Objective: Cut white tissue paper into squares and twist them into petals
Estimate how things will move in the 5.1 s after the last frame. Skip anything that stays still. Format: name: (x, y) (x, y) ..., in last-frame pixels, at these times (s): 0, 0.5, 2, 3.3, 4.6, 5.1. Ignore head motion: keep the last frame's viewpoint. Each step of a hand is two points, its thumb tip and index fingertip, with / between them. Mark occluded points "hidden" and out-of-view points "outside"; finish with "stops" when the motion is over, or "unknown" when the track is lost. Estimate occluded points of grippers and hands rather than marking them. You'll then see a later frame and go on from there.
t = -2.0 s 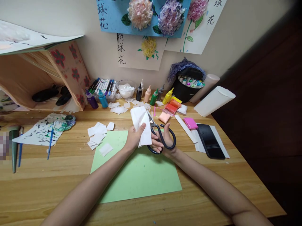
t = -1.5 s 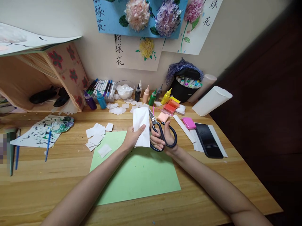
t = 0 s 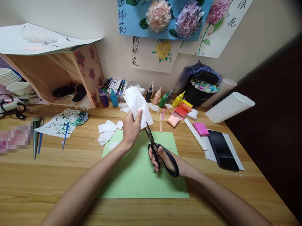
folded white tissue paper: (139, 107) (141, 110) (141, 115) (144, 118) (145, 124) (148, 127)
left hand: (141, 110)/(140, 115) (145, 113)/(142, 122) (143, 113)/(142, 111) (145, 114)/(145, 115) (144, 114)/(144, 118) (147, 116)/(147, 118)
right hand: (160, 147)/(151, 160) (158, 147)/(154, 158) (155, 148)/(154, 157) (153, 147)/(153, 154) stops

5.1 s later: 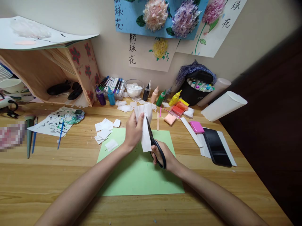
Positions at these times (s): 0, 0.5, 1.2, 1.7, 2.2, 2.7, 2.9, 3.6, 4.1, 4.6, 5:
black-handled scissors: (154, 143) (156, 143) (160, 141) (161, 140) (162, 140) (173, 139) (182, 124) (127, 132) (119, 139) (117, 141) (116, 141)
folded white tissue paper: (144, 125) (147, 129) (149, 133) (150, 134) (151, 136) (152, 138) (148, 141) (85, 103) (103, 111) (102, 115) (96, 119)
left hand: (144, 114)/(144, 116) (148, 116)/(147, 119) (153, 118)/(151, 120) (156, 120)/(153, 121) (157, 121)/(155, 123) (160, 124)/(156, 127) (164, 132)/(159, 132) (86, 108)/(77, 117) (101, 116)/(89, 122) (99, 120)/(86, 125) (98, 122)/(84, 125)
right hand: (152, 146)/(151, 152) (156, 147)/(152, 152) (158, 146)/(155, 149) (161, 146)/(156, 147) (163, 146)/(154, 147) (171, 140)/(163, 145) (169, 124)/(165, 126) (130, 124)/(120, 138) (112, 138)/(120, 147) (111, 141)/(120, 150) (108, 145)/(118, 151)

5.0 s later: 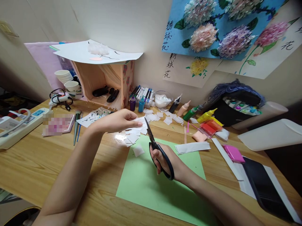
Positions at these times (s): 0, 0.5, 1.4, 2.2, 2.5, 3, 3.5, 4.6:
black-handled scissors: (156, 148) (155, 147) (162, 136) (156, 142) (156, 143) (156, 143) (156, 144) (163, 137)
folded white tissue paper: (141, 123) (141, 125) (142, 116) (144, 118) (143, 121) (141, 124) (140, 124) (145, 115)
left hand: (143, 127)/(130, 126) (143, 128)/(130, 128) (140, 121)/(132, 124) (143, 123)/(134, 126) (144, 126)/(134, 129) (144, 127)/(133, 131) (142, 128)/(132, 130) (144, 119)/(137, 123)
right hand: (153, 150)/(154, 158) (150, 148)/(152, 157) (164, 129)/(152, 140) (153, 143)/(153, 152) (154, 144)/(151, 152) (154, 143)/(152, 153) (158, 146)/(151, 154) (162, 130)/(152, 139)

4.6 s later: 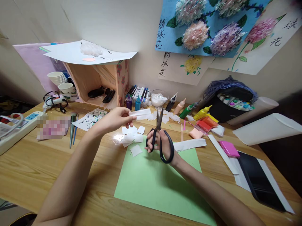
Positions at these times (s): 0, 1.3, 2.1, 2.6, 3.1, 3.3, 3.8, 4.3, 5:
black-handled scissors: (159, 136) (151, 143) (151, 146) (230, 114) (253, 110) (235, 110) (167, 136) (164, 135) (163, 136)
folded white tissue paper: (140, 115) (139, 121) (133, 129) (130, 120) (130, 120) (130, 120) hidden hidden hidden
long white tissue strip: (190, 144) (190, 144) (190, 144) (199, 143) (201, 146) (204, 129) (158, 106) (157, 109) (156, 110)
left hand: (139, 119)/(133, 123) (143, 122)/(136, 128) (137, 130)/(128, 136) (187, 140)/(179, 137) (195, 138)/(189, 139) (187, 126)/(179, 125) (145, 107)/(144, 101) (146, 111)/(145, 106) (148, 111)/(146, 104)
right hand: (157, 129)/(148, 139) (148, 144)/(146, 153) (148, 144)/(148, 155) (256, 87)/(208, 121) (289, 84)/(222, 114) (254, 93)/(208, 115) (168, 132)/(158, 144) (166, 132)/(158, 145) (163, 137)/(159, 148)

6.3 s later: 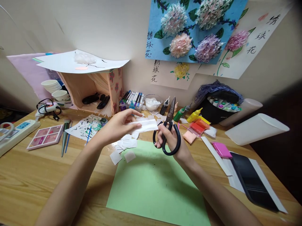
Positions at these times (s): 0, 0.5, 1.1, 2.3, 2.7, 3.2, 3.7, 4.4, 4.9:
black-handled scissors: (168, 127) (152, 143) (152, 143) (166, 128) (152, 143) (152, 142) (152, 143) (164, 145) (187, 144)
long white tissue strip: (146, 126) (142, 118) (137, 120) (144, 118) (143, 117) (142, 117) (138, 119) (133, 132) hidden
left hand: (142, 124)/(142, 118) (138, 117)/(137, 111) (139, 118)/(137, 111) (141, 118)/(138, 110) (140, 117)/(136, 108) (142, 117)/(137, 109) (143, 120)/(139, 112) (134, 133)/(134, 130) (140, 139)/(141, 139)
right hand: (160, 123)/(158, 131) (152, 144)/(145, 153) (150, 145)/(150, 154) (168, 122)/(154, 132) (154, 141)/(145, 152) (147, 143)/(150, 152) (147, 144)/(148, 153) (154, 145)/(161, 158) (181, 143)/(186, 148)

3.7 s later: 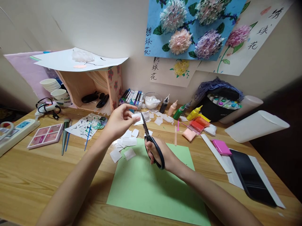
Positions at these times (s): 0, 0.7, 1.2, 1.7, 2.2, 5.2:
black-handled scissors: (151, 141) (163, 142) (186, 141) (193, 149) stops
long white tissue strip: (137, 117) (132, 130) hidden hidden hidden hidden
pile of white tissue squares: (125, 140) (125, 140) (124, 146) (123, 148) (124, 148) (152, 164)
white tissue square: (150, 133) (150, 133) (150, 133) (150, 133) (146, 136) (159, 147)
left hand: (142, 118)/(138, 110) (133, 131)/(133, 129) (139, 137)/(140, 137) (121, 152)/(120, 128) (116, 151)/(121, 145) (138, 142)/(140, 136)
right hand: (146, 142)/(147, 150) (153, 143)/(160, 155) (181, 140)/(185, 145) (192, 149)/(200, 153) (147, 137)/(144, 134) (159, 143)/(156, 144)

